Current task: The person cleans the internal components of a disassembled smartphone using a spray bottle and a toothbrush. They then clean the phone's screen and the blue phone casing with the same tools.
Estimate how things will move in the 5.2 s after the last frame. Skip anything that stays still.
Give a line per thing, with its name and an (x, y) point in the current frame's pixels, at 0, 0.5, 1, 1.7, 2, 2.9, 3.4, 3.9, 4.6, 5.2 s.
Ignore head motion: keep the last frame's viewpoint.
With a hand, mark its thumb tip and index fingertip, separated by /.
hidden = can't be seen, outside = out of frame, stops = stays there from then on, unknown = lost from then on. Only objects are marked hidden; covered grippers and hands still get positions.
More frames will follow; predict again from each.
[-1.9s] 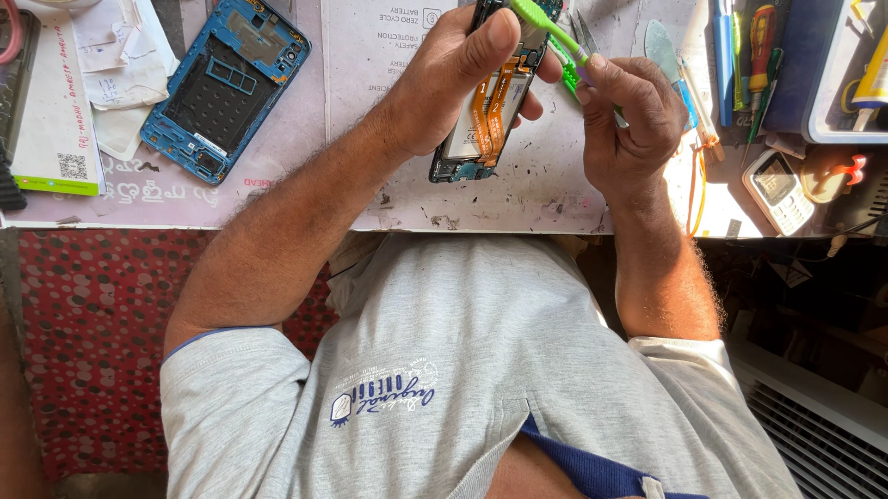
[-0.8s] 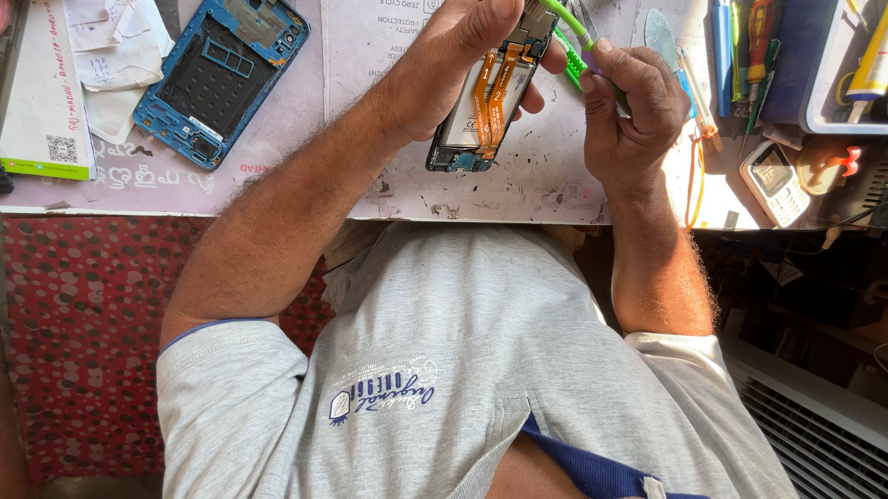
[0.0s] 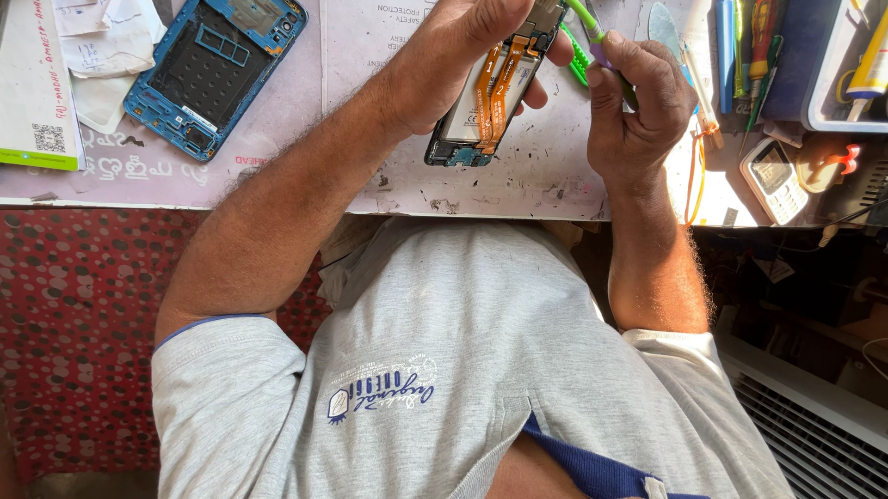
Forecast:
green and purple toothbrush: (598, 43) (599, 48) (592, 48) (604, 55) (596, 84) (632, 64) (639, 53) (601, 48) (590, 56) (584, 59)
left hand: (508, 12)/(559, 15) (520, 25)/(564, 29) (514, 21)/(556, 32) outside/(562, 32) outside/(562, 33) outside/(564, 19) outside/(569, 7) outside/(565, 14) outside/(560, 26) outside/(564, 28)
right hand: (590, 64)/(608, 47) (592, 69)/(610, 49) (586, 68)/(603, 48) (599, 70)/(615, 52) (596, 94)/(608, 80) (623, 82)/(631, 72) (626, 71)/(635, 57) (601, 60)/(607, 45) (591, 64)/(588, 53) (591, 62)/(593, 49)

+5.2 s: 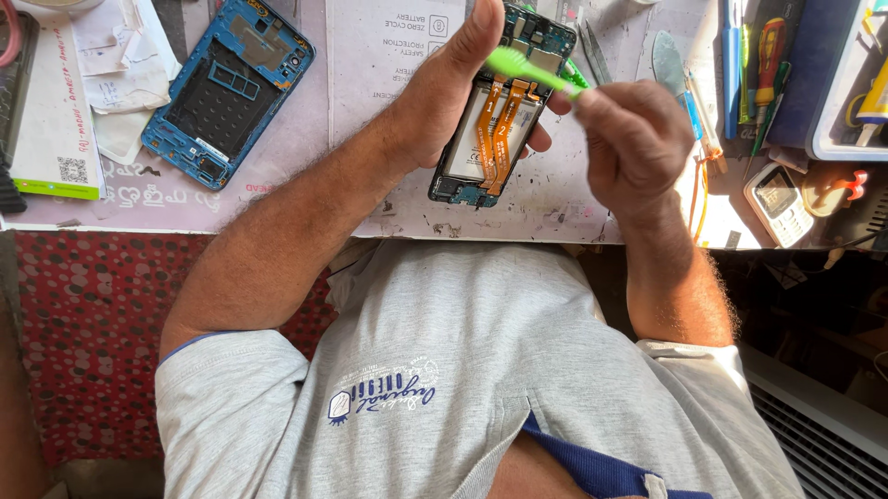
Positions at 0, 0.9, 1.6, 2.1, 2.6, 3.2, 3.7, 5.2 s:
disassembled smartphone: (502, 107) (500, 113) (502, 115) (502, 119) (498, 121) stops
green and purple toothbrush: (580, 94) (595, 78) (615, 81) (595, 84) (602, 72) (602, 73) (599, 74) (594, 72)
left hand: (479, 14)/(559, 67) (485, 29)/(563, 62) (486, 37)/(564, 67) (491, 43)/(563, 81) (508, 66)/(557, 83) (510, 79)/(557, 90) (506, 72)/(552, 93) (521, 83)/(558, 83)
right hand: (587, 97)/(588, 85) (600, 86)/(603, 74) (605, 95)/(624, 81) (591, 96)/(599, 82) (594, 90)/(611, 73) (593, 92)/(612, 72) (591, 93)/(612, 72) (586, 83)/(597, 71)

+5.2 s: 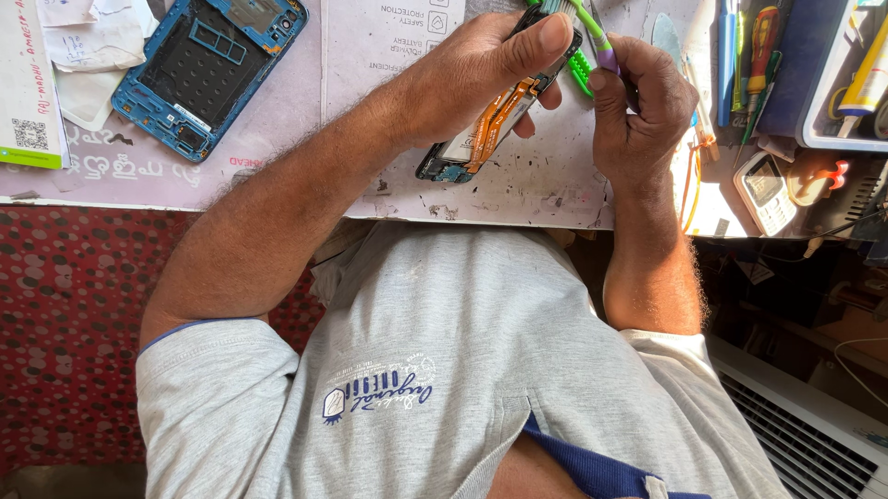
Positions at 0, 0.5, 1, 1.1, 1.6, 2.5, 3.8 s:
disassembled smartphone: (502, 100) (502, 100) (506, 111) (506, 111) (492, 109) (501, 95) (470, 72)
green and purple toothbrush: (605, 50) (605, 52) (611, 61) (613, 61) (648, 40) (604, 80) (542, 155)
left hand: (542, 51)/(568, 59) (548, 57)/(564, 67) (557, 87)/(559, 88) (560, 90)/(558, 96) (542, 50)/(565, 68) outside/(558, 44) (463, 21)/(513, 60)
right hand: (595, 61)/(608, 48) (594, 62)/(608, 50) (589, 65)/(603, 59) (588, 65)/(603, 57) (613, 53)/(630, 42) (593, 88)/(617, 55) (540, 162)/(543, 138)

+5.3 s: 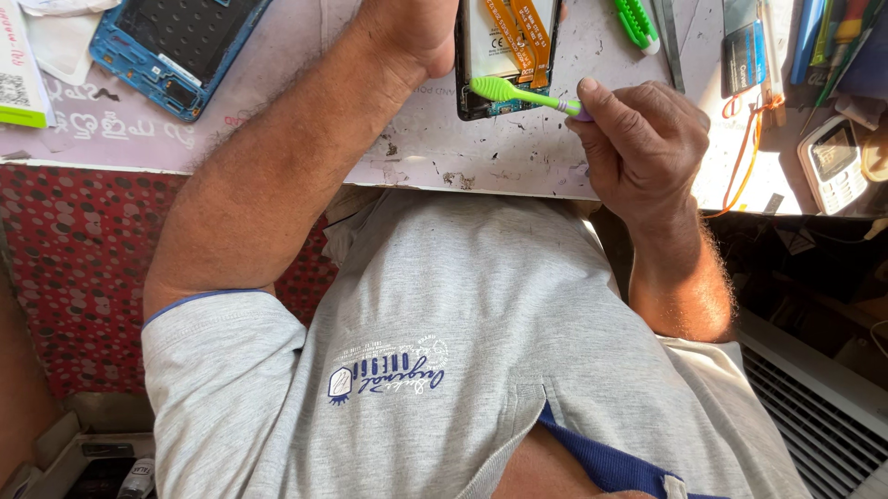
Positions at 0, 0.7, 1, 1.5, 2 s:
green and purple toothbrush: (576, 109) (669, 17) (693, 4) outside outside
right hand: (562, 120)/(575, 89) (655, 25)/outside (671, 11)/outside (674, 1)/outside (636, 8)/outside

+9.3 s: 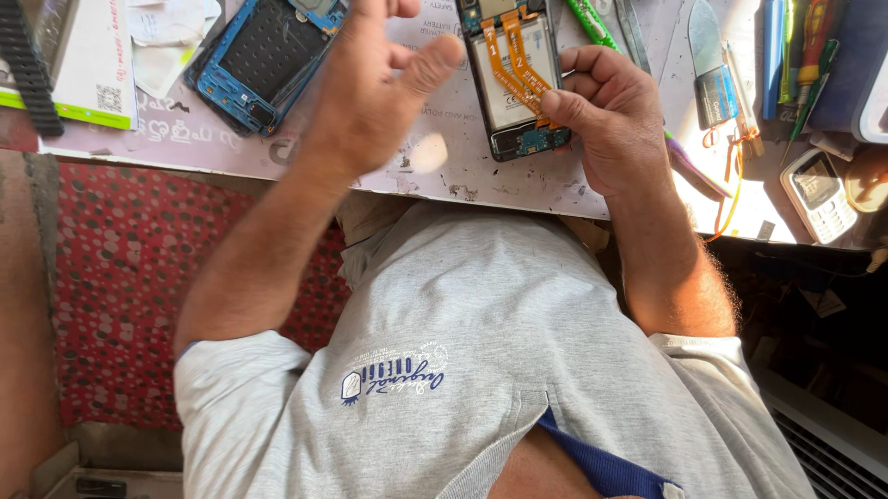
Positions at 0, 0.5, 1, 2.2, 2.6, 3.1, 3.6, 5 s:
disassembled smartphone: (515, 58) (515, 51) (486, 44) (461, 80) (454, 77) (457, 87) (457, 88) (518, 97)
green and purple toothbrush: (670, 141) (670, 141) (670, 141) (702, 126) (636, 136) (627, 144) (630, 138) (646, 56)
left hand: (444, 52)/(411, 1) outside outside (404, 15)/(487, 54) (386, 5)/(472, 41) (403, 30)/(491, 59) (418, 33)/(506, 61) (493, 125)/(563, 62)
right hand: (548, 95)/(554, 59) (517, 81)/(545, 45) (501, 140)/(504, 111) (690, 124)/(690, 121) (609, 123)/(614, 120) (598, 126)/(605, 123) (607, 124)/(608, 112) (622, 51)/(637, 30)

